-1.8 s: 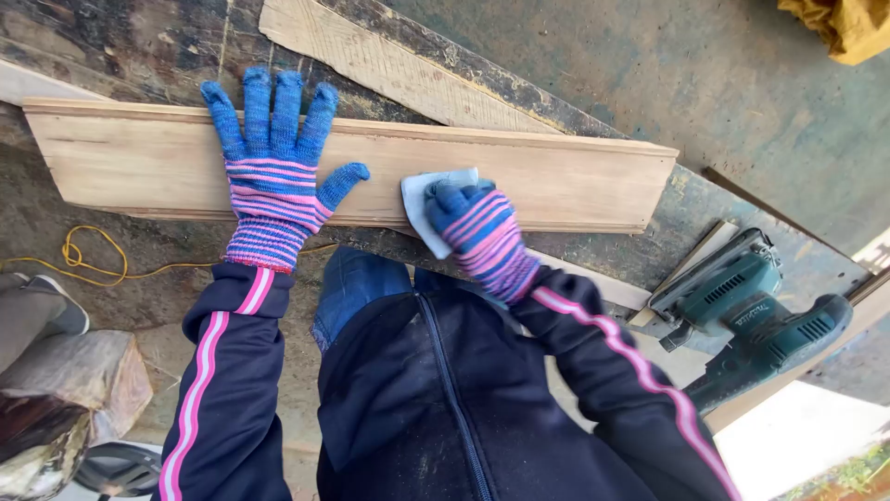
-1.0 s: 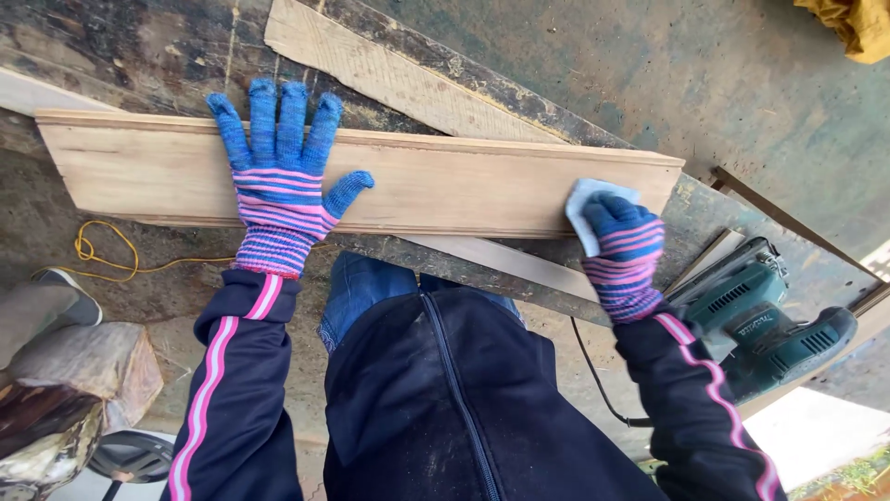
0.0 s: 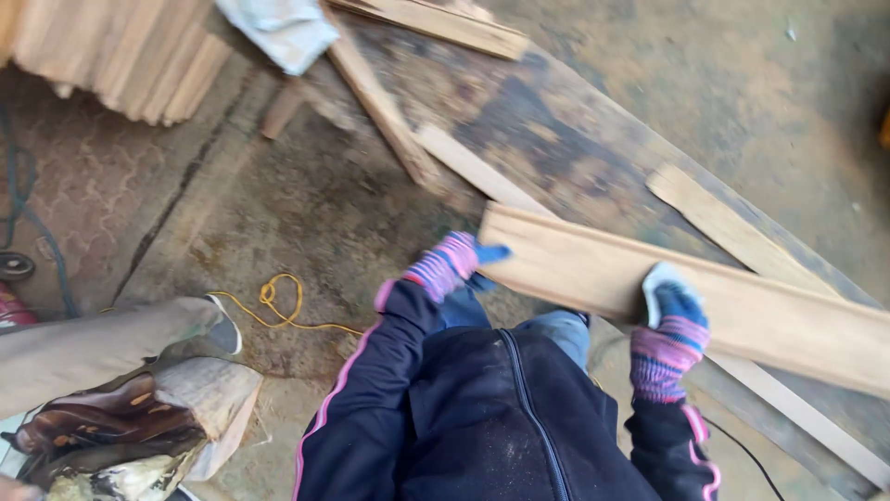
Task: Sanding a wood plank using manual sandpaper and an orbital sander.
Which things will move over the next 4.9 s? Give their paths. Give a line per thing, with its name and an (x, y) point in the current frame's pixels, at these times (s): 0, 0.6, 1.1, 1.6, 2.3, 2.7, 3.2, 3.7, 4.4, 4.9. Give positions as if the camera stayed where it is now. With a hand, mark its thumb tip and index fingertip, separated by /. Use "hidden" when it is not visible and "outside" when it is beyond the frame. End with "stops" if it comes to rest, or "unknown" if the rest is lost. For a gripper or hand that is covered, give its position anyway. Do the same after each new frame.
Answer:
pale wooden plank: (716, 306) (689, 348) (246, 153) outside outside outside outside outside hidden hidden
folded light-blue sandpaper: (662, 288) (558, 299) (452, 310) (345, 274) (421, 235) (419, 237) (416, 267) (374, 253) (480, 416) (612, 490)
left hand: (508, 252)/(493, 264) (513, 316)/(541, 307) (206, 307)/(233, 287) (89, 259)/(119, 242) (79, 170)/(111, 172) (134, 161)/(95, 165) (149, 154)/(144, 147) (232, 95)/(225, 79) (492, 352)/(507, 347) (627, 499)/(632, 483)

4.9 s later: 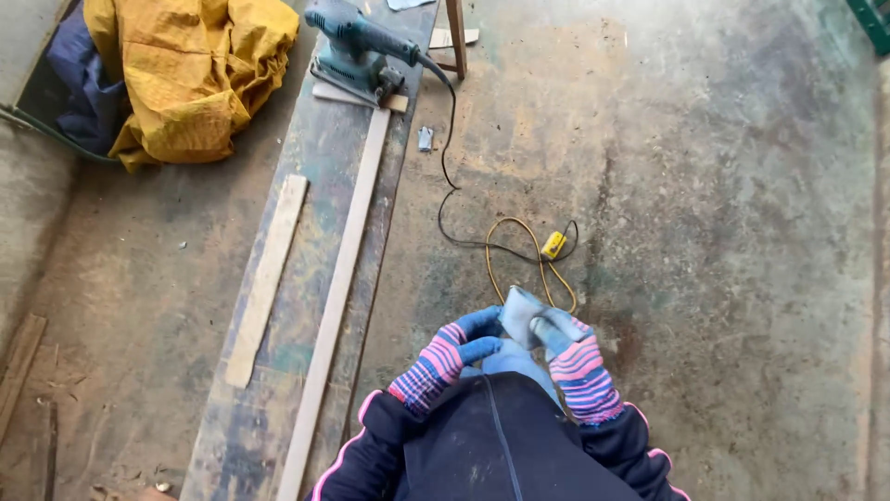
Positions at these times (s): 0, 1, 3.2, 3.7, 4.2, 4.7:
folded light-blue sandpaper: (524, 316) (646, 33) (397, 128) (374, 187) (449, 164) (442, 194)
bundle of tan wooden planks: hidden outside (402, 271) (377, 371) (405, 382) (411, 345)
left hand: (496, 351)/(498, 314) (537, 38)/(518, 66) (464, 246)/(441, 235) (378, 368)/(376, 361) (357, 447)/(336, 462) (375, 411)/(354, 443)
right hand: (533, 331)/(525, 325) (667, 13)/(654, 19) (336, 135)/(319, 124) (372, 181)/(361, 173) (461, 168)/(451, 161) (452, 203)/(443, 195)

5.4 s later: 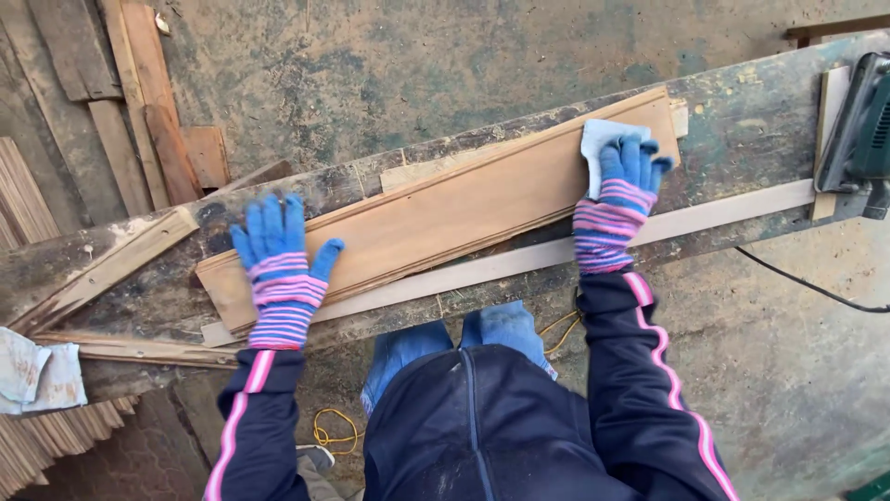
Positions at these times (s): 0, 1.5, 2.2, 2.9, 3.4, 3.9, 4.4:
folded light-blue sandpaper: (608, 149) (516, 164) (615, 139) (477, 234) (372, 254) (391, 228) (432, 196)
bundle of tan wooden planks: (445, 212) (425, 227) stops
left hand: (344, 253)/(295, 200) (319, 240)/(281, 212) (316, 242)/(275, 217) (316, 239)/(275, 215) (321, 240)/(278, 213) (322, 237)/(281, 210) (318, 238)/(274, 215)
right hand: (591, 179)/(599, 147) (531, 168)/(523, 145) (583, 170)/(594, 140) (501, 239)/(492, 214) (404, 249)/(386, 225) (429, 217)/(421, 186) (444, 211)/(436, 175)

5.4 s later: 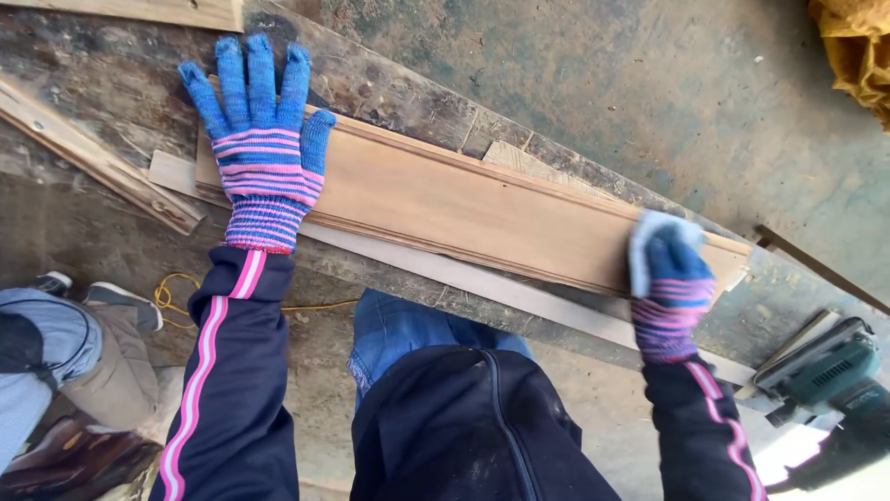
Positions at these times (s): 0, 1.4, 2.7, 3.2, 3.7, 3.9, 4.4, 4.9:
folded light-blue sandpaper: (659, 244) (542, 243) (392, 213) (514, 244) (471, 185) (601, 211) (573, 196) (467, 199)
left hand: (331, 118)/(295, 50) (331, 109)/(271, 48) (261, 152)/(244, 152) (262, 150)/(246, 150) (257, 143)/(234, 134) (254, 145)/(232, 136) (252, 136)/(230, 130) (248, 132)/(219, 128)
right hand: (629, 258)/(635, 232) (521, 253)/(520, 235) (382, 225)/(378, 204) (497, 247)/(492, 230) (469, 194)/(465, 177) (565, 222)/(576, 199) (558, 203)/(562, 188) (478, 207)/(476, 198)

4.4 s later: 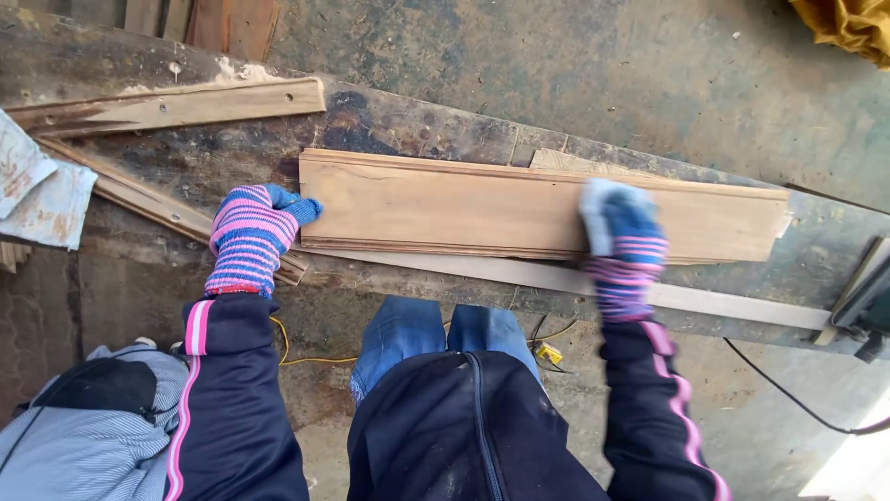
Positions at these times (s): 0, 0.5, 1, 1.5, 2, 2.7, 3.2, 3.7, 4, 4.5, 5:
folded light-blue sandpaper: (608, 209) (508, 229) (503, 234) (498, 241) (603, 225) (535, 191) (662, 188) (765, 182) (503, 169) (466, 166) (685, 176)
left hand: (318, 211)/(296, 209) (313, 208)/(287, 210) (310, 207)/(280, 206) (448, 180)/(422, 133) (442, 178)/(416, 134) (445, 187)/(400, 128) (442, 186)/(399, 132) (447, 176)/(398, 118) (432, 166)/(380, 110) (344, 170)/(291, 128) (360, 177)/(314, 132)
right hand: (595, 218)/(596, 204) (520, 235)/(516, 228) (518, 240)/(522, 227) (522, 247)/(528, 231) (593, 231)/(604, 210) (548, 203)/(559, 174) (642, 203)/(662, 184) (727, 204)/(747, 175) (517, 188)/(513, 159) (463, 183)/(460, 147) (675, 193)/(679, 169)

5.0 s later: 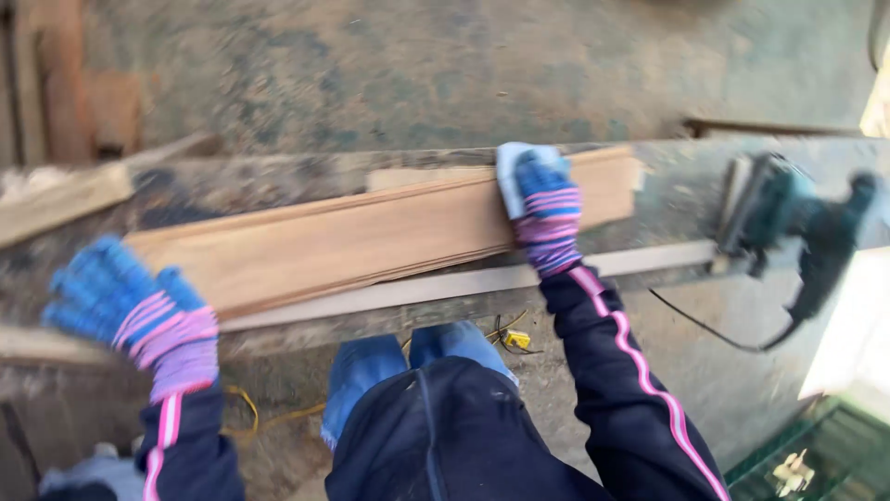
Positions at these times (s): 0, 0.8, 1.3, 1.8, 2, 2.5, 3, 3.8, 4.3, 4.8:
folded light-blue sandpaper: (523, 171) (515, 195) (543, 196) (533, 207) (497, 207) (498, 218) (485, 229) (570, 203) (569, 207) (605, 186)
left hand: (181, 273)/(108, 247) (264, 239)/(192, 219) (265, 246)/(198, 228) (267, 252)/(201, 237) (267, 253)/(201, 238) (264, 256)/(196, 242) (265, 259)/(197, 242) (271, 260)/(203, 245) (266, 263)/(201, 248) (266, 261)/(196, 246)
right hand: (521, 189)/(515, 165) (536, 206)/(537, 186) (536, 216)/(541, 188) (525, 213)/(529, 195) (515, 219)/(509, 193) (513, 226)/(507, 212) (502, 231)/(498, 211) (550, 216)/(553, 213) (550, 211)/(557, 200) (587, 198)/(585, 190)

